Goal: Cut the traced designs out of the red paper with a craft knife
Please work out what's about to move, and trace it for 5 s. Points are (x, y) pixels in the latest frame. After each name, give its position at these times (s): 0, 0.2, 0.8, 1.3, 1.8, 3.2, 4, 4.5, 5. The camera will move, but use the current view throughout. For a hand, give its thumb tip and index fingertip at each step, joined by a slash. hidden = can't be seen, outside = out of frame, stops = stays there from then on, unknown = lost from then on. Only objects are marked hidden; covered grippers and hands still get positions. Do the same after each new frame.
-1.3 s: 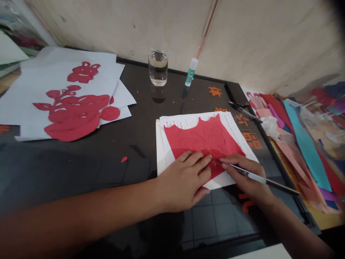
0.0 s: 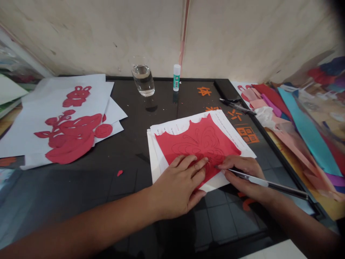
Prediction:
red paper with traced butterfly: (198, 144) (198, 144) (200, 144) (199, 144) (198, 143) (197, 143) (194, 121) (194, 122) (187, 122)
craft knife: (260, 182) (261, 182) (267, 177) (258, 174) (257, 183) (255, 183) (238, 136) (240, 146) (228, 148)
left hand: (204, 193)/(206, 172) (204, 193)/(206, 171) (204, 194)/(206, 171) (204, 193)/(211, 169) (206, 195)/(210, 168) (207, 194)/(211, 167) (204, 162)/(206, 141) (202, 161)/(205, 141) (201, 161)/(207, 140)
right hand: (222, 169)/(220, 173) (224, 170)/(221, 174) (227, 171)/(226, 173) (224, 161)/(219, 159) (221, 163)/(218, 162) (221, 164)/(218, 163) (222, 129)/(216, 131) (219, 136)/(214, 137) (217, 141)/(211, 140)

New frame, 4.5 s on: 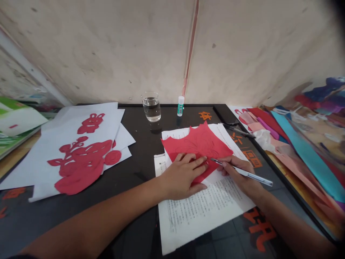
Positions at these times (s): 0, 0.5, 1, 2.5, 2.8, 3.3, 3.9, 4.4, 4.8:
craft knife: (243, 172) (231, 174) (238, 175) hidden (234, 193) (240, 195) (244, 181) (252, 181) (256, 173)
left hand: (207, 189)/(208, 167) (206, 189)/(211, 166) (206, 188)/(208, 166) (207, 188)/(208, 166) (208, 187)/(207, 166) (207, 187)/(208, 165) (207, 188)/(207, 167) (206, 188)/(208, 167) (205, 188)/(202, 173)

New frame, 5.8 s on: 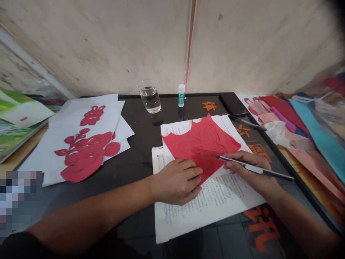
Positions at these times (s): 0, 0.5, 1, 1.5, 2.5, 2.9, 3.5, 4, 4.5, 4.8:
red paper with traced butterfly: (202, 145) (201, 144) (202, 144) (203, 144) (203, 144) (203, 144) (203, 144) (207, 145) (208, 145) (210, 146)
craft knife: (253, 168) (239, 181) (238, 198) (243, 192) (242, 195) (247, 192) (254, 191) (256, 189) (256, 174) (250, 173)
left hand: (202, 188)/(201, 180) (205, 194)/(197, 185) (202, 181)/(197, 169) (201, 181)/(196, 172) (202, 180)/(200, 169) (201, 181)/(202, 167) (201, 180)/(202, 168) (195, 175)/(201, 166) (203, 185)/(201, 175) (194, 175)/(197, 173)
right hand: (226, 163)/(222, 158) (216, 173)/(210, 169) (218, 184)/(208, 176) (222, 179)/(211, 175) (222, 179)/(210, 175) (226, 179)/(213, 177) (231, 180)/(217, 178) (229, 180)/(219, 179) (229, 175)/(223, 172) (223, 174)/(218, 171)

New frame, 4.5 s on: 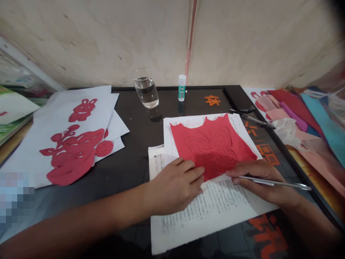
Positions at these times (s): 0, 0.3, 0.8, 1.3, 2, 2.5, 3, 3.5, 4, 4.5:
craft knife: (267, 182) (259, 180) (262, 195) (261, 183) (257, 180) (259, 178) (257, 173) (257, 173) (258, 170) (261, 168)
left hand: (204, 191)/(203, 179) (194, 180)/(198, 177) (196, 181)/(199, 180) (194, 182)/(197, 181) (194, 183)/(196, 181) (195, 182)/(198, 182) (195, 183)/(198, 182) (193, 186)/(196, 185) stops
right hand: (234, 180)/(228, 177) (227, 179)/(221, 175) (229, 183)/(220, 181) (233, 181)/(222, 181) (231, 181)/(220, 178) (231, 179)/(221, 178) (234, 179)/(224, 178) (235, 180)/(225, 179) (234, 178)/(225, 175) (237, 174)/(228, 174)

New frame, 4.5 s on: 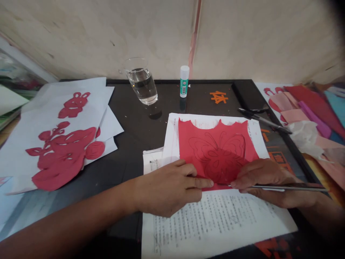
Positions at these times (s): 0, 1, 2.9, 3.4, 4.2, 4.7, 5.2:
red paper with traced butterfly: (217, 152) (230, 173) (194, 171) (201, 166) (199, 163) stops
craft knife: (276, 188) (260, 230) hidden (285, 228) (265, 211) (268, 214) (275, 214)
white backing sheet: (216, 150) (226, 163) (211, 152) stops
left hand: (191, 198)/(193, 197) (214, 233)/(206, 208) outside/(218, 234) outside/(209, 198) (218, 257)/(209, 199) (213, 242)/(207, 202) (211, 240)/(207, 201)
right hand: (245, 189)/(234, 190) (250, 208)/(241, 214) unknown

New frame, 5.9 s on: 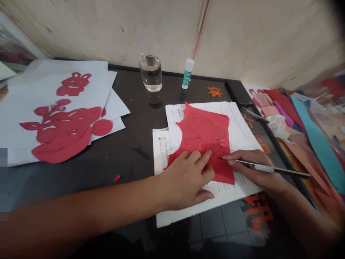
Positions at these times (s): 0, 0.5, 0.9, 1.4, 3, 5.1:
red paper with traced butterfly: (203, 140) (203, 140) (204, 140) (204, 142) (206, 141) (243, 139)
craft knife: (264, 168) (259, 149) (261, 152) (264, 152) hidden (311, 193)
white backing sheet: (212, 132) (212, 132) (212, 132) (212, 132) (212, 132) (212, 97)
left hand: (213, 196)/(208, 171) (213, 196)/(208, 172) (212, 195)/(208, 172) (211, 194)/(207, 171) (212, 175)/(211, 163) (223, 174)/(219, 167)
right hand: (228, 162)/(223, 159) (227, 158)/(221, 157) (229, 158)/(223, 158) (235, 160)/(227, 159) unknown

